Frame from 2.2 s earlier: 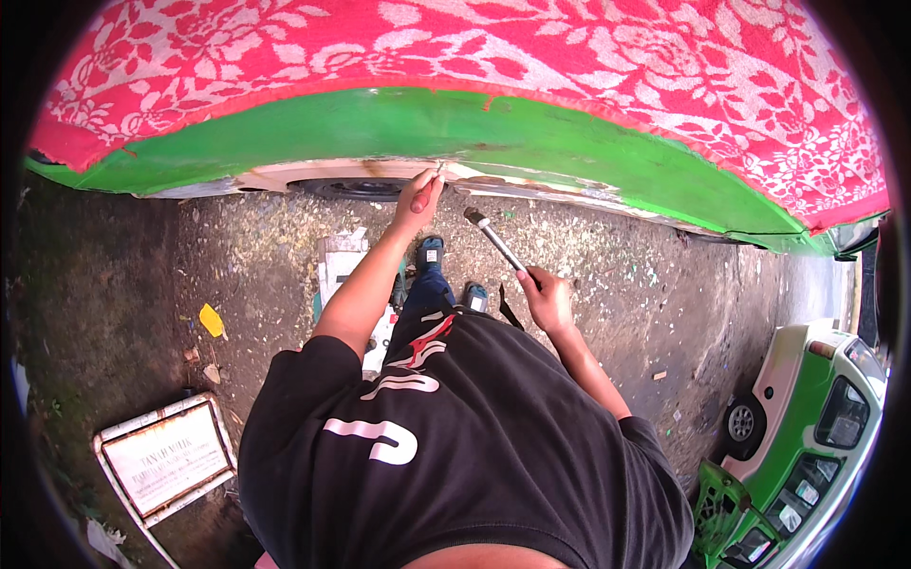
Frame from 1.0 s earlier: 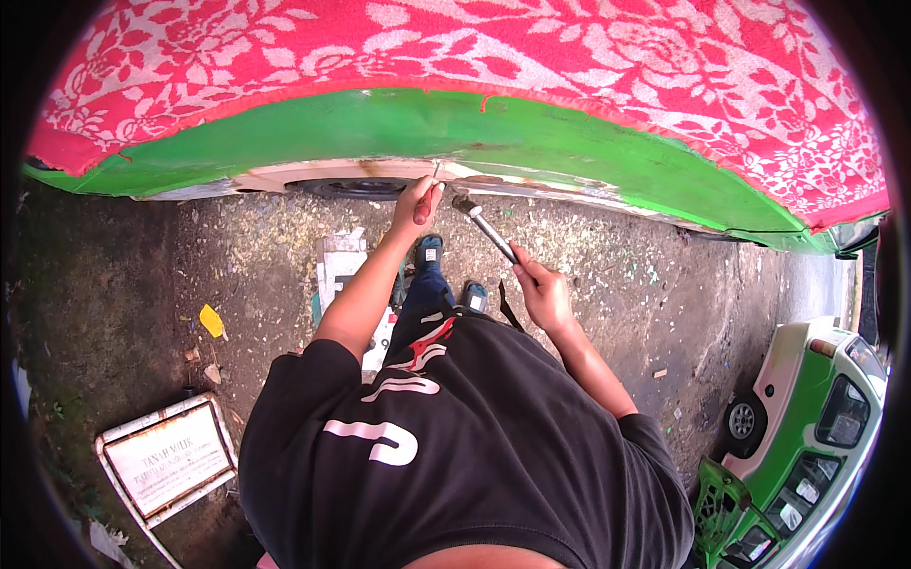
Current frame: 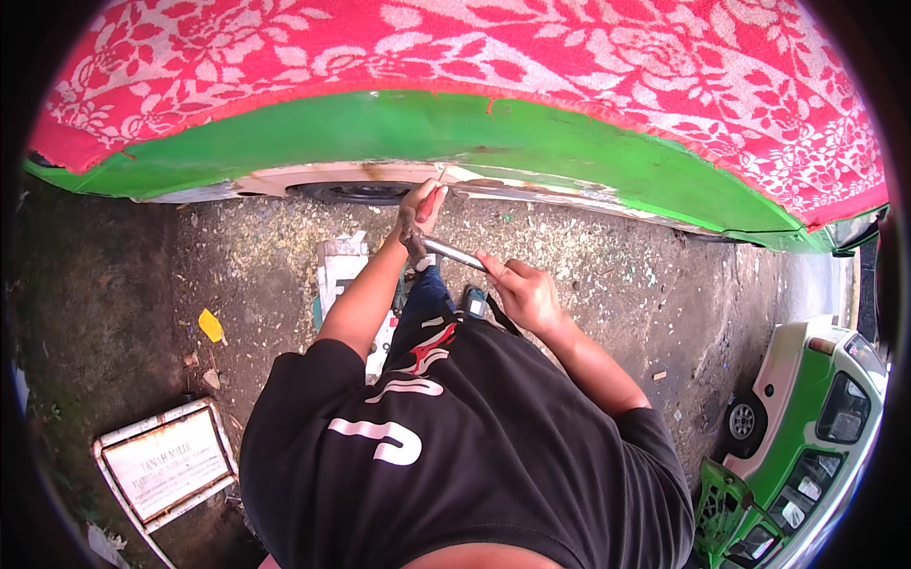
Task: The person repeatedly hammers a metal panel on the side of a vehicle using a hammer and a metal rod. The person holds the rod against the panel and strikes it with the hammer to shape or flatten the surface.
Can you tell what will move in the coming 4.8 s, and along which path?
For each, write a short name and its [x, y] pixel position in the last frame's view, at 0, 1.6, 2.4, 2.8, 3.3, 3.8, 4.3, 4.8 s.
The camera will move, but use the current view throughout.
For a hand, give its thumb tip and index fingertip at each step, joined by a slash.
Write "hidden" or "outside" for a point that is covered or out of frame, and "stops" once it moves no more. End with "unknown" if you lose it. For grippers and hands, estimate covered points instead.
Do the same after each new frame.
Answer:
hammer with metal shaft: [450, 252] [462, 223] [479, 254] [484, 248] [405, 234] [418, 223] [431, 229] [407, 232]
red-handled metal rod (screwdriver): [428, 201] [421, 209] [420, 210] [414, 203] [414, 192] [412, 183] [418, 196] [415, 194]
left hand: [446, 194]/[440, 193] [437, 191]/[432, 188] [437, 196]/[433, 197] [432, 186]/[433, 189] stops
right hand: [492, 281]/[478, 256] [494, 256]/[480, 230] [499, 282]/[506, 277] [507, 277]/[514, 275] [464, 260]/[440, 240] [481, 245]/[444, 227] [481, 257]/[459, 234] [478, 244]/[433, 230]

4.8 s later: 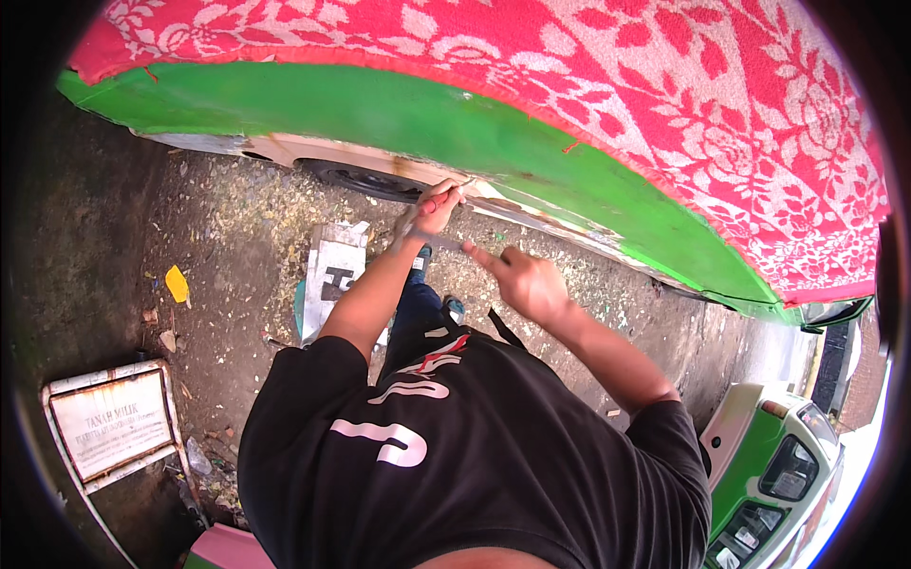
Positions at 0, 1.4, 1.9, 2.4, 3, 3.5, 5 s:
hammer with metal shaft: [441, 240] [501, 263] [507, 269] [492, 272] [489, 267] [504, 273] [559, 297]
red-handled metal rod (screwdriver): [438, 199] [445, 209] [455, 212] [454, 209] [457, 209] [454, 217] [440, 242]
left hand: [461, 190]/[463, 196] [465, 203]/[460, 202] [471, 207]/[464, 205] [472, 204]/[464, 203] [469, 208]/[463, 205] [473, 208]/[467, 205] [462, 237]/[457, 229]
right hand: [508, 267]/[470, 244] [526, 297]/[532, 288] [530, 306]/[534, 291] [520, 300]/[516, 276] [513, 302]/[514, 275] [524, 308]/[526, 287] [551, 325]/[558, 339]

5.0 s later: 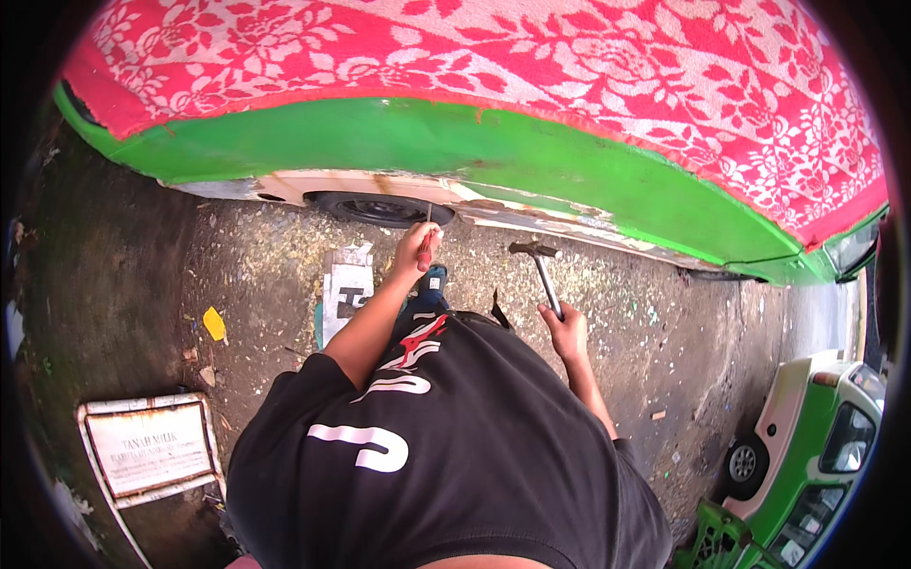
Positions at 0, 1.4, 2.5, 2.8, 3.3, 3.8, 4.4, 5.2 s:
hammer with metal shaft: [545, 279] [551, 262] [549, 262] [545, 266] [529, 262] [476, 235] [515, 251] [512, 265]
red-handled metal rod (screwdriver): [426, 243] [432, 237] [451, 228] [448, 224] [442, 220] [457, 206] [443, 226] [447, 238]
left hand: [444, 235]/[440, 230] [449, 233]/[447, 230] [467, 227]/[462, 221] [456, 230]/[462, 219] [453, 222]/[450, 219] [463, 208]/[457, 208] [452, 227]/[454, 224] [459, 239]/[455, 232]
right hand: [540, 307]/[553, 323] [553, 292]/[555, 299] [550, 289]/[560, 303] [546, 293]/[556, 306] [528, 286]/[539, 300] [489, 259]/[492, 243] [520, 278]/[528, 268] [518, 292]/[526, 283]

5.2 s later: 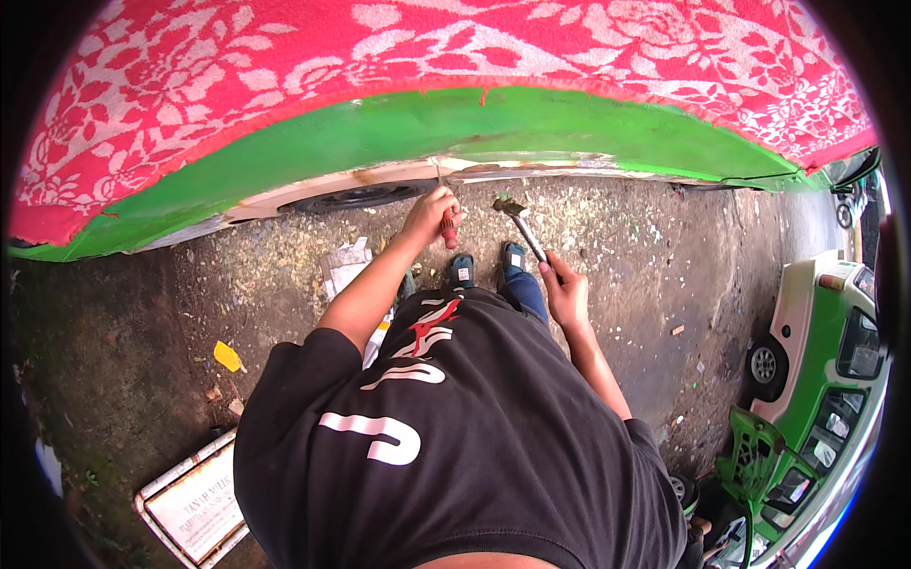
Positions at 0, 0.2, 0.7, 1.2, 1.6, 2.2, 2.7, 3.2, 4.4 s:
hammer with metal shaft: [528, 236] [530, 238] [546, 265] [533, 266] [521, 305] [503, 271] [518, 275] [522, 277] [508, 306]
red-handled metal rod (screwdriver): [447, 218] [449, 217] [460, 214] [468, 218] [464, 214] [462, 209] [464, 218] [458, 219] [457, 215]
left hand: [461, 215]/[453, 209] [462, 211]/[453, 210] [474, 212]/[462, 210] [484, 215]/[462, 214] [478, 208]/[458, 207] [476, 201]/[453, 202] [479, 218]/[456, 213] [473, 217]/[454, 213] [464, 216]/[455, 212]
right hand: [542, 265]/[546, 252] [543, 266]/[548, 254] [561, 293]/[563, 281] [536, 289]/[534, 281] [526, 301]/[525, 284] [518, 290]/[518, 276] [525, 290]/[526, 275] [530, 296]/[529, 279] [511, 297]/[508, 283]

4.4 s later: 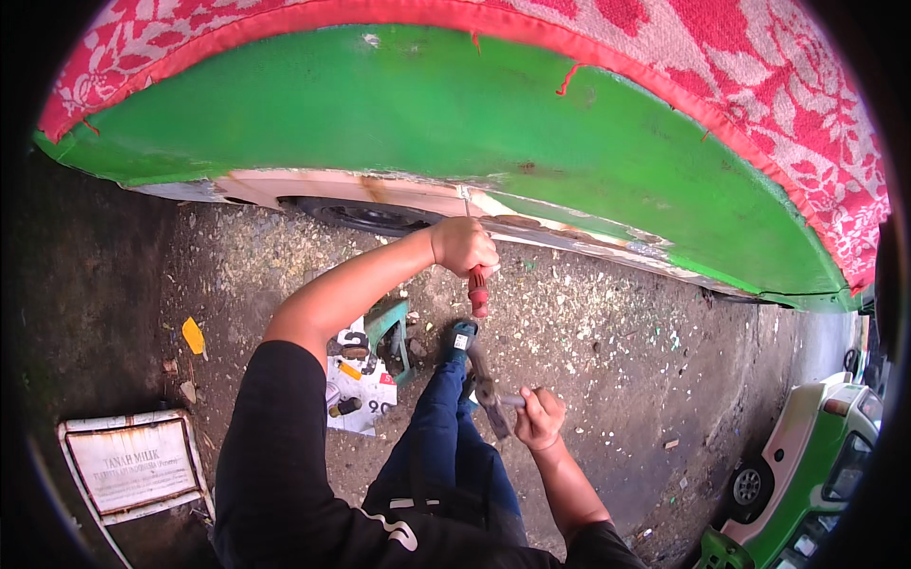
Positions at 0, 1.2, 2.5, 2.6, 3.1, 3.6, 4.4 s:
hammer with metal shaft: [507, 400] [522, 351] [525, 340] [552, 353] [545, 308] [583, 311] [624, 309]
red-handled metal rod (screwdriver): [475, 270] [485, 257] [484, 262] [485, 260] [499, 233] [507, 225] [511, 225]
left hand: [484, 274]/[474, 266] [492, 266]/[481, 259] [489, 266]/[478, 258] [492, 261]/[480, 252] [510, 251]/[494, 238] [518, 228]/[505, 226] [521, 231]/[510, 228]
right hand: [513, 390]/[515, 372] [533, 371]/[538, 352] [537, 374]/[546, 351] [545, 375]/[559, 356] [556, 352]/[568, 329] [568, 336]/[580, 312] [590, 344]/[611, 318]

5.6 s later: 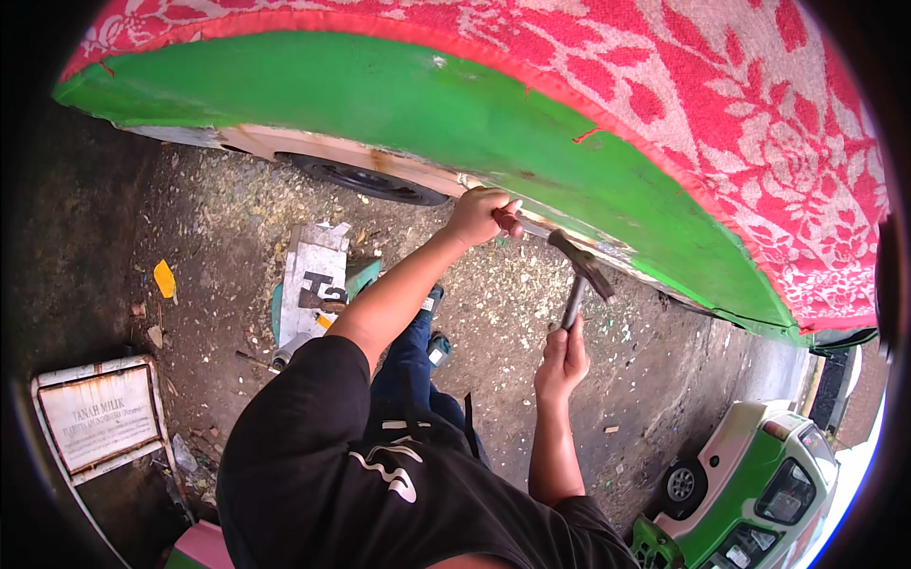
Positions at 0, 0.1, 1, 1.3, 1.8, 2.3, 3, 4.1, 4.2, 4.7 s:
hammer with metal shaft: [576, 292] [583, 299] [590, 284] [583, 266] [559, 280] [553, 293] [546, 292] stops
red-handled metal rod (screwdriver): [498, 216] [502, 215] [505, 197] [495, 216] [445, 224] [441, 233] [440, 224] [437, 214] [438, 212] [429, 193]
left hand: [519, 212]/[495, 217] [522, 202]/[498, 209] [523, 187]/[506, 194] [514, 208]/[490, 213] [467, 225]/[458, 224] [466, 225]/[459, 224] [463, 207]/[458, 210] [461, 200]/[458, 205] [458, 196]/[457, 205] [448, 174]/[450, 192]
right hand: [557, 331]/[571, 310] [557, 331]/[572, 310] [563, 306]/[578, 285] [567, 305]/[578, 285] [550, 320]/[557, 302] [547, 334]/[554, 316] stops

